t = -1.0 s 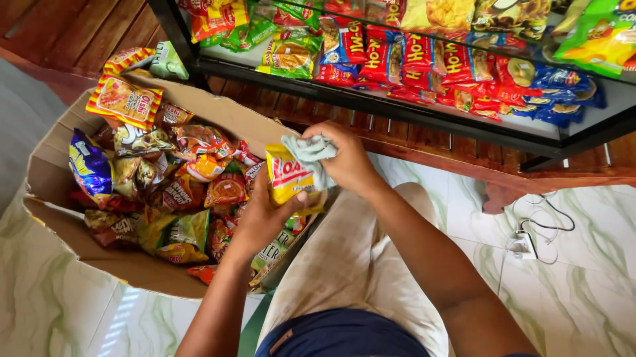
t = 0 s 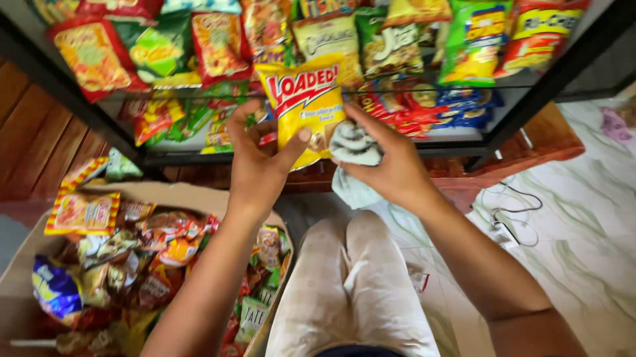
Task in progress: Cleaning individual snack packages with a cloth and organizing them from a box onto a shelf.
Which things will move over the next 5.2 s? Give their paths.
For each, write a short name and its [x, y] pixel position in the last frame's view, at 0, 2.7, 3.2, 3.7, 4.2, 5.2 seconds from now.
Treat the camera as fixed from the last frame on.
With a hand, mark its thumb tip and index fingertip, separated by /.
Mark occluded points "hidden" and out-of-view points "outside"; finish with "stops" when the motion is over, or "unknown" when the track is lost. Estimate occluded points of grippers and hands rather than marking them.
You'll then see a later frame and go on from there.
pale green cloth: [354, 159] hidden hidden [445, 75] [244, 194] [208, 203]
yellow Loaded snack pack: [306, 109] outside outside hidden hidden hidden
orange Sakto corn chips bag: [169, 226] [169, 226] [169, 226] [169, 226] [156, 209] [138, 184]
left hand: [304, 135]/[257, 104] outside outside unknown

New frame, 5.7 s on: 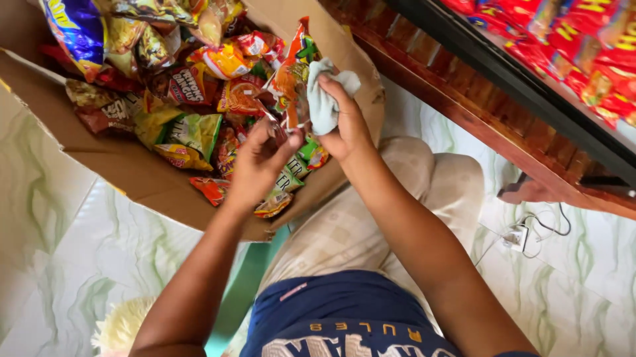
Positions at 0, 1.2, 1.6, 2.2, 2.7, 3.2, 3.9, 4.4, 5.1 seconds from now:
pale green cloth: [326, 94] [284, 164] [328, 119] [286, 131] [344, 116] [372, 96] [448, 75] [394, 75] [376, 100]
orange Sakto corn chips bag: [293, 79] [289, 93] [301, 116] [294, 102] [305, 151] [317, 152] [334, 129] [337, 127] [276, 75]
left hand: [288, 136]/[286, 131] [245, 100]/[303, 87] [280, 114]/[307, 96] [256, 111]/[289, 99] [278, 130]/[315, 132] [269, 135]/[343, 142] [325, 145]/[332, 123] [335, 148]/[325, 102] [246, 77]/[266, 51]
right hand: [324, 77]/[321, 70] [280, 182]/[270, 147] [325, 125]/[319, 91] [279, 171]/[277, 136] [318, 149]/[344, 80] [349, 92]/[362, 82] [479, 45]/[455, 35] [346, 98]/[374, 52] [352, 121]/[366, 83]

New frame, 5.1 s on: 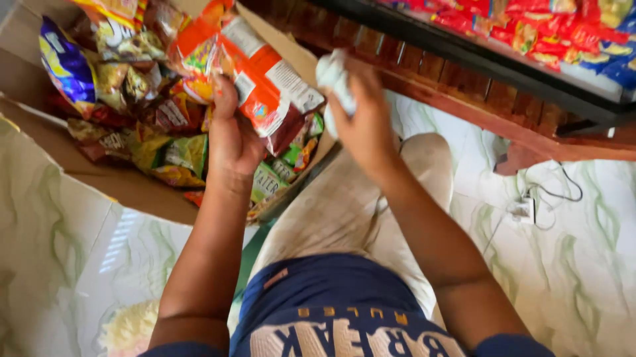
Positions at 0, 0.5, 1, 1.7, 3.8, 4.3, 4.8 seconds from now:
pale green cloth: [335, 84] [301, 58] [337, 121] [399, 98] hidden hidden [284, 108]
orange Sakto corn chips bag: [248, 77] [327, 140] [262, 82] [345, 38] hidden hidden hidden
left hand: [219, 79]/[237, 57] [318, 124]/[309, 85] [248, 86]/[247, 59] [319, 119]/[299, 50] unknown
right hand: [317, 106]/[323, 69] [297, 68]/[297, 6] [337, 140]/[318, 91] [378, 92]/[382, 64] unknown

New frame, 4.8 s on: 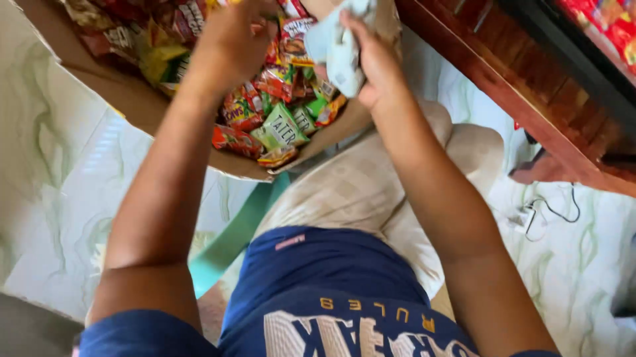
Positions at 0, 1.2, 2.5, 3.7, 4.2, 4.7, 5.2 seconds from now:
pale green cloth: [338, 48] [332, 39] [464, 102] [421, 112] [464, 87] [410, 81] [423, 87]
red-orange Pancit Canton noodle pack: hidden [246, 10] [427, 96] [422, 132] [439, 131] [438, 161] [464, 164]
left hand: [263, 21]/[258, 1] [261, 37]/[250, 33] [313, 69]/[352, 50] [315, 80]/[360, 75] [380, 133]/[378, 97] [391, 159]/[398, 121] [379, 160]/[388, 104]
right hand: [346, 9]/[335, 15] [337, 23]/[336, 17] [428, 100]/[446, 87] [394, 120]/[439, 68] [455, 83]/[495, 54] [409, 65]/[419, 77] [413, 86]/[423, 93]

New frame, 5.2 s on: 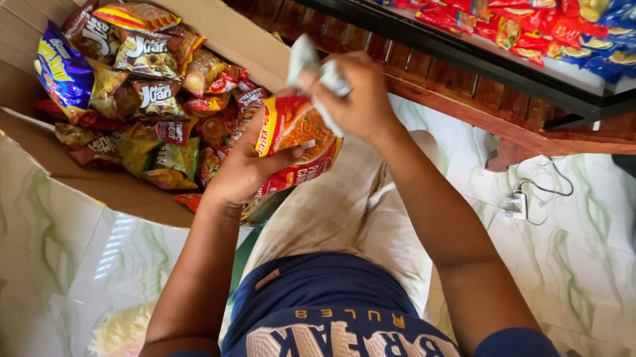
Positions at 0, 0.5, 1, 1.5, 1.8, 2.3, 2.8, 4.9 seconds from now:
pale green cloth: [316, 77] [381, 38] [321, 73] [344, 111] [270, 115] [272, 112] [338, 116] outside
red-orange Pancit Canton noodle pack: [298, 139] [293, 122] [289, 95] [269, 95] [265, 82] [258, 83] [298, 85] hidden
left hand: [301, 156]/[295, 103] [291, 132]/[295, 105] [231, 89]/[250, 82] [252, 104]/[250, 90] [252, 112]/[257, 94] [240, 101]/[251, 83] [257, 97]/[239, 72] unknown
right hand: [305, 79]/[320, 82] [372, 4]/[378, 16] [295, 130]/[309, 70] [326, 108]/[325, 92] [277, 146]/[293, 88] [274, 136]/[279, 96] [318, 97]/[319, 84] outside

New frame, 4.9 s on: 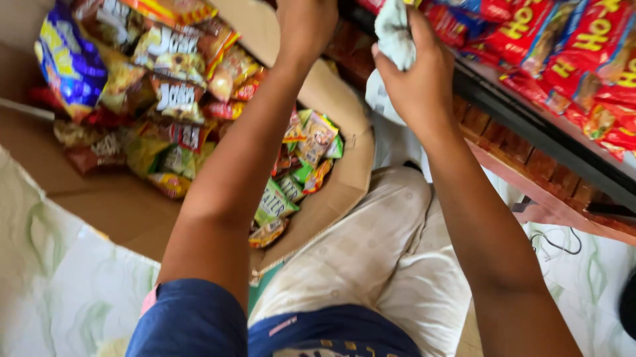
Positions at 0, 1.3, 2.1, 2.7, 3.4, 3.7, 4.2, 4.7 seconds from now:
pale green cloth: [392, 55] [287, 133] [328, 155] [332, 183] [345, 172] [361, 146] [330, 174] [367, 160]
Pritong Bangus cracker pack: hidden [256, 95] [267, 155] [260, 137] [322, 201] [333, 203] [328, 211] [321, 165]
right hand: [378, 52]/[401, 7] [277, 124]/[279, 115] [311, 108]/[296, 114] [325, 171]/[325, 157] [332, 145]/[337, 152] [370, 109]/[367, 123] [335, 152]/[341, 141] [398, 121]/[374, 127]

